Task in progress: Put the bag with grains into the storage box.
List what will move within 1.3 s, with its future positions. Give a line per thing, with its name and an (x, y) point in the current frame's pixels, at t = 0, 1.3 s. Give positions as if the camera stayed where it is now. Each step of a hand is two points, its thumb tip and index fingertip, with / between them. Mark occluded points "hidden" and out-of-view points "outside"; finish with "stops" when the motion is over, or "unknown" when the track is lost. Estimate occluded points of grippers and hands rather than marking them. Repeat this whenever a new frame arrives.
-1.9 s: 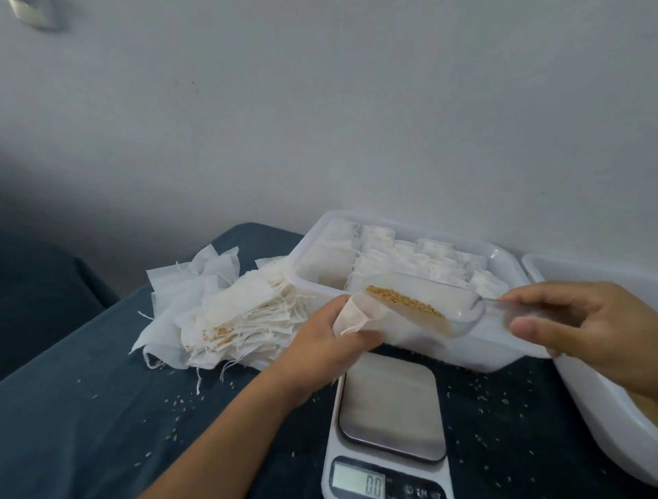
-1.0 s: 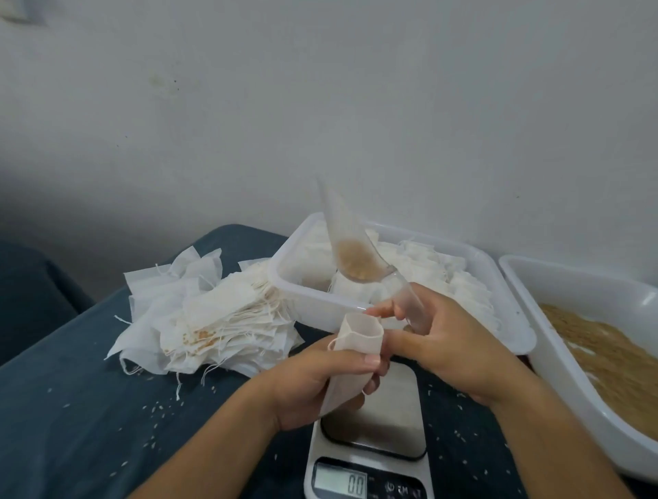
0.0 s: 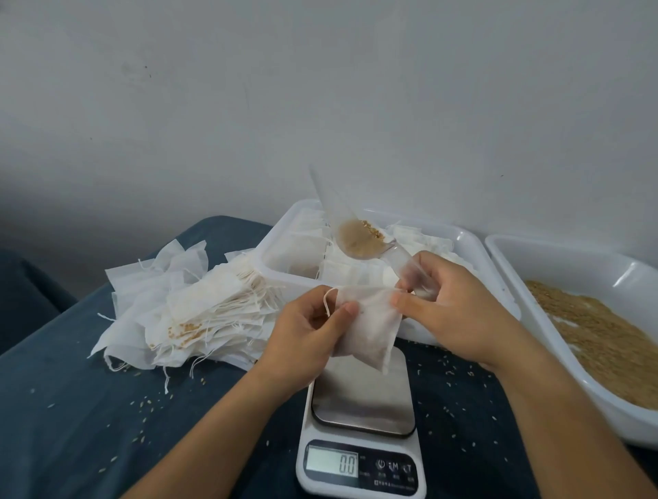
clear plastic scoop: (364, 239) (473, 210)
small white drawstring bag: (367, 325) (368, 363)
left hand: (356, 300)/(359, 309) (319, 307)/(318, 299)
right hand: (391, 294)/(402, 291) (475, 248)/(492, 258)

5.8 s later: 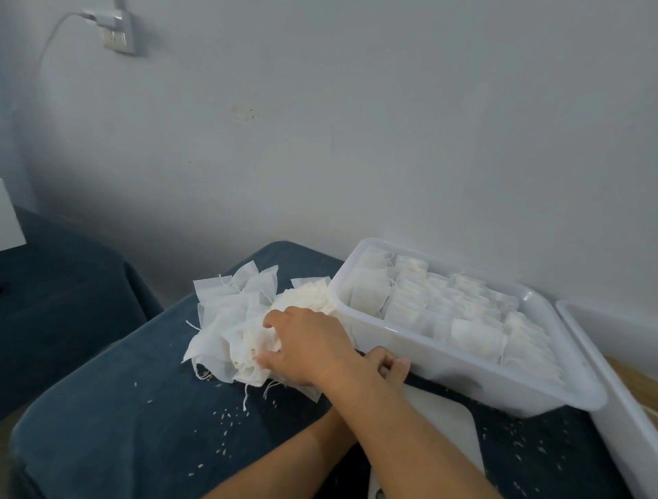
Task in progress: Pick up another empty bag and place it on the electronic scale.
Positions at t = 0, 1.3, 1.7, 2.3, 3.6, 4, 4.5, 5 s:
small white drawstring bag: (293, 306) (345, 299) (447, 383) (424, 379) (449, 383) (441, 371) (441, 402) (441, 420)
right hand: (258, 349)/(267, 323) (375, 287)/(369, 293) (477, 372)/(469, 374) (421, 424)/(430, 405) (463, 388)/(460, 391) (448, 403)/(464, 379) (448, 434)/(447, 408) (455, 416)/(453, 418)

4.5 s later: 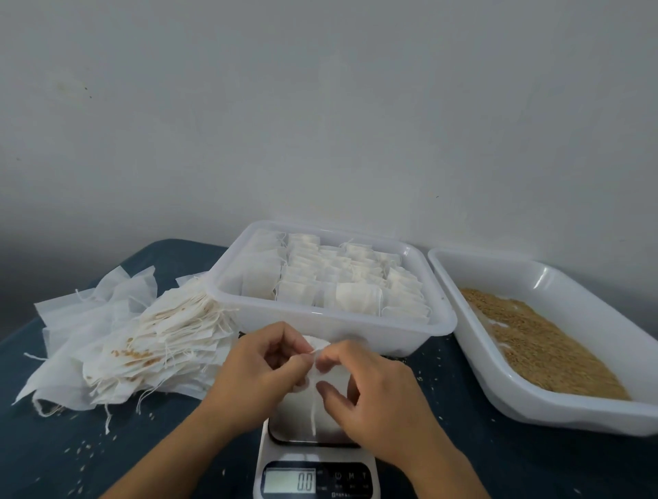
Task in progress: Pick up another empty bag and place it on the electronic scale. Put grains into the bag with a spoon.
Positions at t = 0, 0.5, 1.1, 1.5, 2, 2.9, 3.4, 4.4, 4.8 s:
clear plastic scoop: hidden hidden hidden hidden (498, 329) (529, 333) (483, 313) (481, 239) (392, 265)
small white drawstring bag: (313, 362) (308, 380) (311, 389) (373, 352) (381, 367) (376, 365) (374, 362) (356, 346) (315, 328)
left hand: (313, 357)/(309, 359) (315, 361)/(330, 341) (326, 417)/(335, 398) (392, 382)/(392, 360) (402, 387)/(394, 368) (397, 382)/(391, 363) (396, 379)/(384, 367) (377, 359)/(374, 344) (338, 338)/(333, 321)
right hand: (319, 390)/(317, 367) (322, 372)/(319, 374) (329, 371)/(320, 404) (440, 315)/(414, 315) (500, 330)/(510, 323) (570, 333)/(568, 329) (483, 316)/(493, 324) (493, 259)/(498, 264) (444, 279)/(431, 270)

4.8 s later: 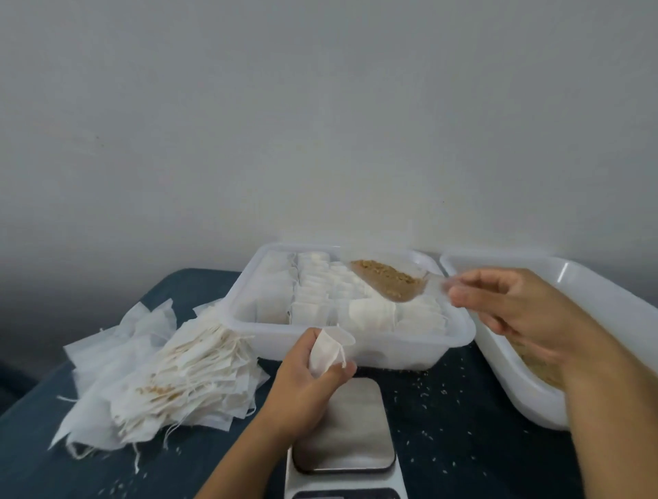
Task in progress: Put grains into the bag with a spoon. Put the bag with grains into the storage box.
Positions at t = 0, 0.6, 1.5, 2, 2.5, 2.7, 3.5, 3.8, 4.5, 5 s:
clear plastic scoop: (401, 282) (411, 347) (418, 357) (418, 357) (418, 355) (417, 353) (411, 349) (405, 343) (385, 272) (307, 285)
small white drawstring bag: (330, 352) (328, 362) (340, 380) (339, 379) (336, 377) (336, 375) (333, 370) (326, 362) (301, 347) (314, 377)
left hand: (354, 361)/(348, 342) (344, 374)/(336, 359) (356, 392)/(349, 376) (355, 389)/(348, 375) (353, 385)/(349, 372) (354, 385)/(349, 371) (352, 378)/(346, 366) (346, 371)/(342, 360) (329, 347)/(330, 332) (342, 366)/(357, 354)
right hand: (455, 294)/(442, 283) (463, 345)/(446, 323) (473, 362)/(448, 323) (465, 368)/(450, 325) (475, 365)/(451, 328) (473, 363)/(452, 325) (467, 360)/(446, 322) (455, 349)/(443, 314) (429, 291)/(414, 286) (331, 351)/(355, 345)

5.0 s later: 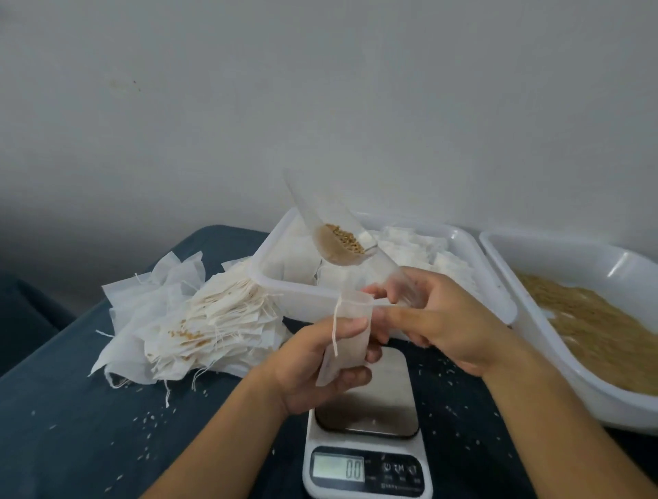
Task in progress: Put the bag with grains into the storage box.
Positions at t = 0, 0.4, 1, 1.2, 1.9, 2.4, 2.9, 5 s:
clear plastic scoop: (345, 243) (355, 218) (372, 209) (378, 207) (384, 203) (368, 215) (366, 260) hidden
small white drawstring bag: (347, 337) (359, 316) (377, 305) (374, 302) (380, 301) (379, 305) (376, 357) (372, 331)
left hand: (378, 329)/(392, 320) (370, 313)/(397, 297) (377, 305)/(385, 294) (365, 295)/(374, 301) (390, 327)/(393, 303) (373, 289)/(367, 294) (366, 334)/(365, 337) (360, 310)/(368, 296)
right hand: (366, 313)/(392, 310) (373, 295)/(404, 297) (385, 279)/(409, 282) (389, 276)/(415, 279) (394, 274)/(421, 279) (386, 284)/(414, 286) (385, 326)/(404, 328) unknown

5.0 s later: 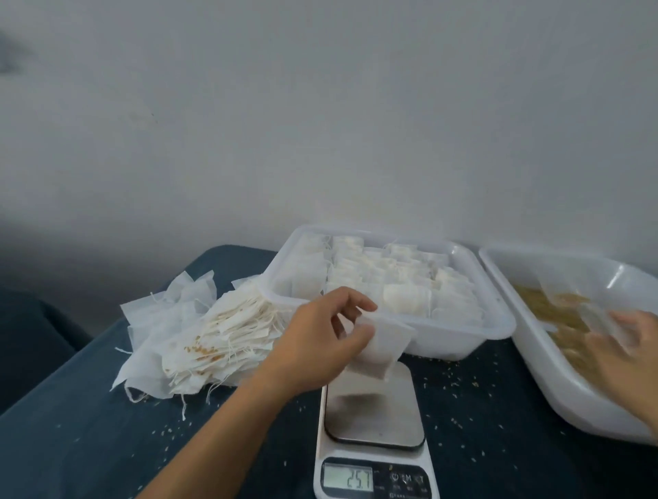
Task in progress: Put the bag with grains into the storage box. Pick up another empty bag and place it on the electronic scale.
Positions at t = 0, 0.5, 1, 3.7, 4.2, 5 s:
small white drawstring bag: (377, 345) (311, 277) (307, 278) hidden hidden hidden
small white drawstring bag: hidden hidden hidden (215, 307) (212, 320) (386, 365)
left hand: (366, 325)/(373, 312) (305, 250)/(318, 245) (304, 255)/(308, 263) unknown

